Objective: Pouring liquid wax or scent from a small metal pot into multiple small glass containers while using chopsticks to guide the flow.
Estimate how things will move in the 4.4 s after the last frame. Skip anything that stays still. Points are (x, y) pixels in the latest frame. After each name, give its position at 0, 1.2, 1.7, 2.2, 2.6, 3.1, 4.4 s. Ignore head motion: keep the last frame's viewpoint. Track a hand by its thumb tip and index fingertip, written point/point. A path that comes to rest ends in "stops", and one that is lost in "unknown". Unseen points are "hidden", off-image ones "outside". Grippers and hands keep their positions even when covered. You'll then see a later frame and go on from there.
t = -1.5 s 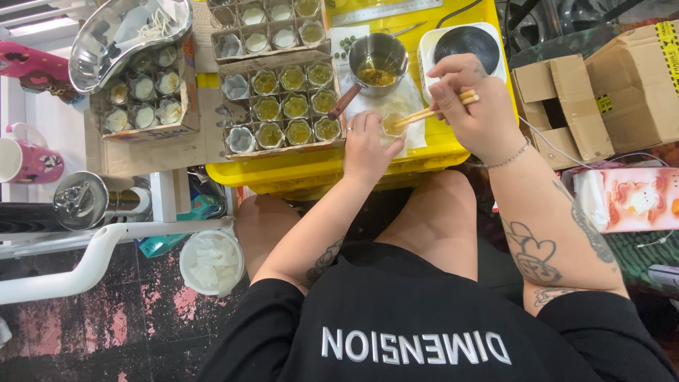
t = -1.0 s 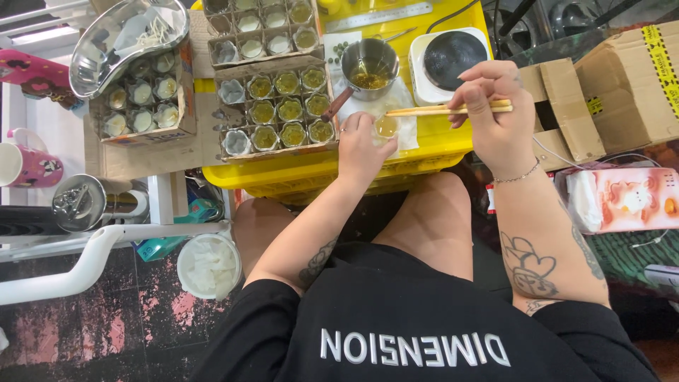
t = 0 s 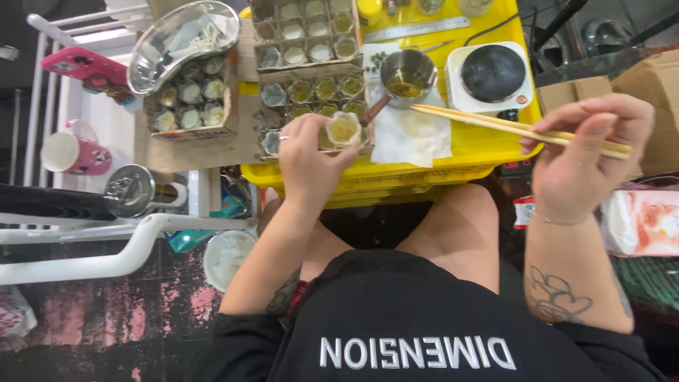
pair of wooden chopsticks: (518, 128) (520, 154) stops
small faceted glass container: (343, 129) (270, 116) stops
left hand: (354, 142)/(330, 129) (284, 126)/(261, 112) (285, 129)/(265, 115) (286, 133)/(268, 113) (286, 129)/(264, 116) (263, 118)/(256, 120) (284, 151)/(255, 129)
right hand: (604, 124)/(587, 118) (593, 154)/(577, 153) (596, 157)/(583, 150) (596, 154)/(580, 146) (594, 154)/(579, 148) (596, 155)/(577, 148) (602, 157)/(579, 154)

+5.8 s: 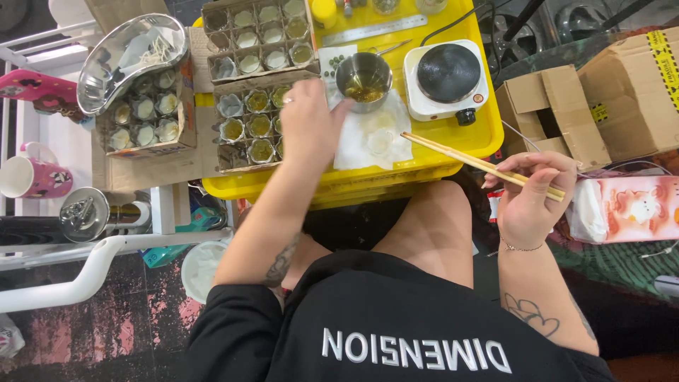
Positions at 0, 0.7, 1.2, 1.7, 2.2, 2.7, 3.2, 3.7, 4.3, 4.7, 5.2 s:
pair of wooden chopsticks: (480, 164) (478, 165) (484, 151) (418, 103) (392, 129) (401, 111) (404, 115) (399, 127) (399, 135) (402, 119) (389, 139)
small metal pot with brown handle: (364, 81) (363, 79) (366, 76) (344, 72) (348, 91) (351, 98) (347, 102) stops
left hand: (352, 104)/(322, 93) (357, 111)/(331, 86) (357, 115)/(327, 81) (340, 137)/(321, 107) (339, 154)/(322, 123) (342, 162)/(327, 129) (340, 166)/(324, 134) stops
right hand: (550, 175)/(533, 162) (549, 173)/(531, 161) (558, 167)/(533, 152) (455, 109)/(434, 106) (395, 126)/(394, 125) (417, 111)/(411, 107) (431, 111)/(418, 107) (423, 119)/(414, 112) (404, 133)/(404, 126) (409, 119)/(409, 113) (396, 131)/(394, 128)

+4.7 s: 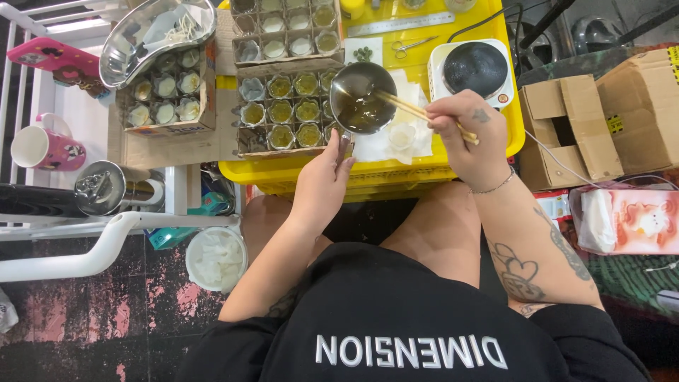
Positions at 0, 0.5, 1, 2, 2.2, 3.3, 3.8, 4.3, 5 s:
pair of wooden chopsticks: (425, 115) (409, 135) (424, 116) (424, 116) (407, 135) (407, 137) (420, 127) stops
right hand: (433, 115)/(433, 109) (418, 127)/(415, 124) (437, 108)/(434, 106) (430, 113)/(426, 114) (410, 136)/(410, 133) (408, 144)/(408, 133) (421, 135)/(414, 129) (423, 131)/(415, 125) (425, 130)/(422, 128)

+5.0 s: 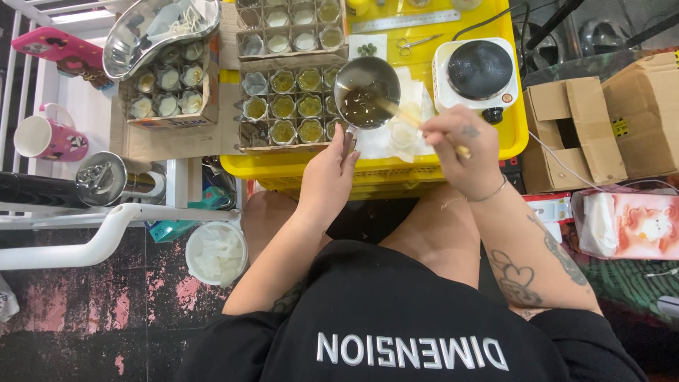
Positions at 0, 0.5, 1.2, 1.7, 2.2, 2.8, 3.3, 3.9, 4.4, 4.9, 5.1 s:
pair of wooden chopsticks: (421, 126) (421, 133) (467, 104) (455, 117) (455, 123) (455, 126) (452, 127) (454, 125) (466, 118) (483, 129) (480, 139)
small metal pot with brown handle: (367, 92) (370, 91) (379, 96) (384, 97) (386, 99) (388, 95) (389, 93) (391, 91) (387, 79) (384, 70) (384, 70)
left hand: (356, 154)/(339, 124) (357, 153)/(341, 123) (360, 155)/(347, 121) (360, 156)/(349, 115) (360, 157)/(351, 121) (360, 155)/(353, 118) (361, 153)/(355, 118) (361, 152)/(355, 116) (367, 132)/(357, 107) (366, 100)/(356, 85) (368, 105)/(344, 78)
right hand: (429, 130)/(426, 128) (420, 131)/(422, 129) (502, 101)/(489, 97) (481, 120)/(471, 107) (482, 127)/(474, 113) (481, 129)/(472, 116) (480, 130)/(470, 117) (483, 132)/(474, 116) (507, 143)/(495, 121) (540, 150)/(526, 127) (529, 135)/(517, 119)

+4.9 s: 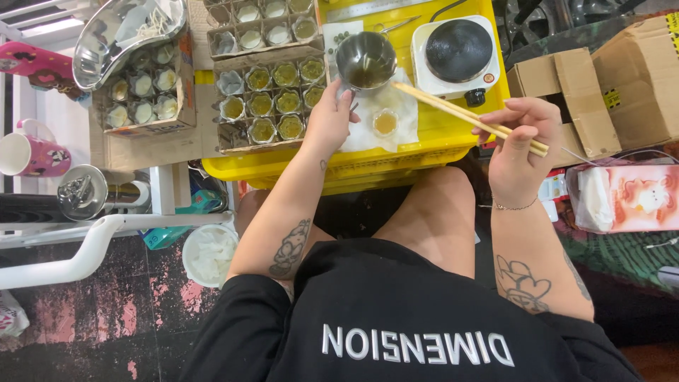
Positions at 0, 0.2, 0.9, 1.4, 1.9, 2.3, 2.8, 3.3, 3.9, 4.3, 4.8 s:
pair of wooden chopsticks: (469, 117) (467, 126) (447, 132) (452, 131) (445, 126) (433, 115) (442, 103) (440, 108) (418, 122) (416, 122) (419, 116)
left hand: (350, 94)/(340, 80) (353, 100)/(327, 73) (402, 166)/(381, 128) (398, 148)/(374, 109) (398, 141)/(381, 115) stops
right hand: (528, 135)/(513, 111) (515, 119)/(503, 103) (463, 116)/(466, 100) (475, 119)/(476, 98) (456, 110)/(459, 95) (438, 104)/(439, 87) (454, 68)/(453, 65) (444, 78)/(443, 86) (410, 107)/(410, 101) (406, 111)/(407, 101) (410, 101)/(412, 93)

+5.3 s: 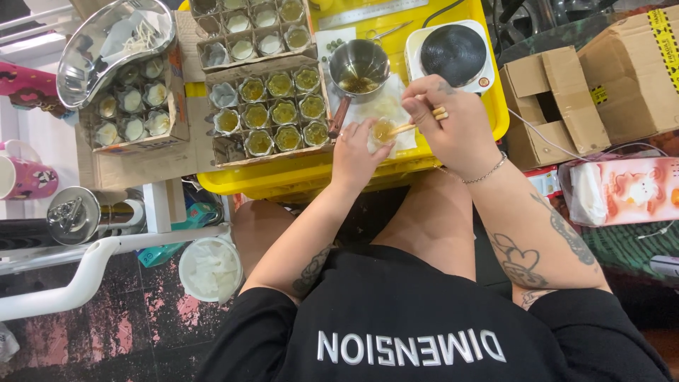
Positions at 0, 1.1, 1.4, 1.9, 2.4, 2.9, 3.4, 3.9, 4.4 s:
pair of wooden chopsticks: (416, 123) (412, 130) (412, 127) (413, 132) (407, 130) (415, 132) (416, 137) (412, 128) (423, 129)
right hand: (405, 102)/(409, 100) (399, 118)/(402, 106) (398, 118)/(403, 102) (401, 121)/(403, 107) (395, 126)/(398, 110) (404, 122)/(407, 110) (409, 122)/(411, 118) (408, 116)/(406, 109) (417, 110)/(419, 106)

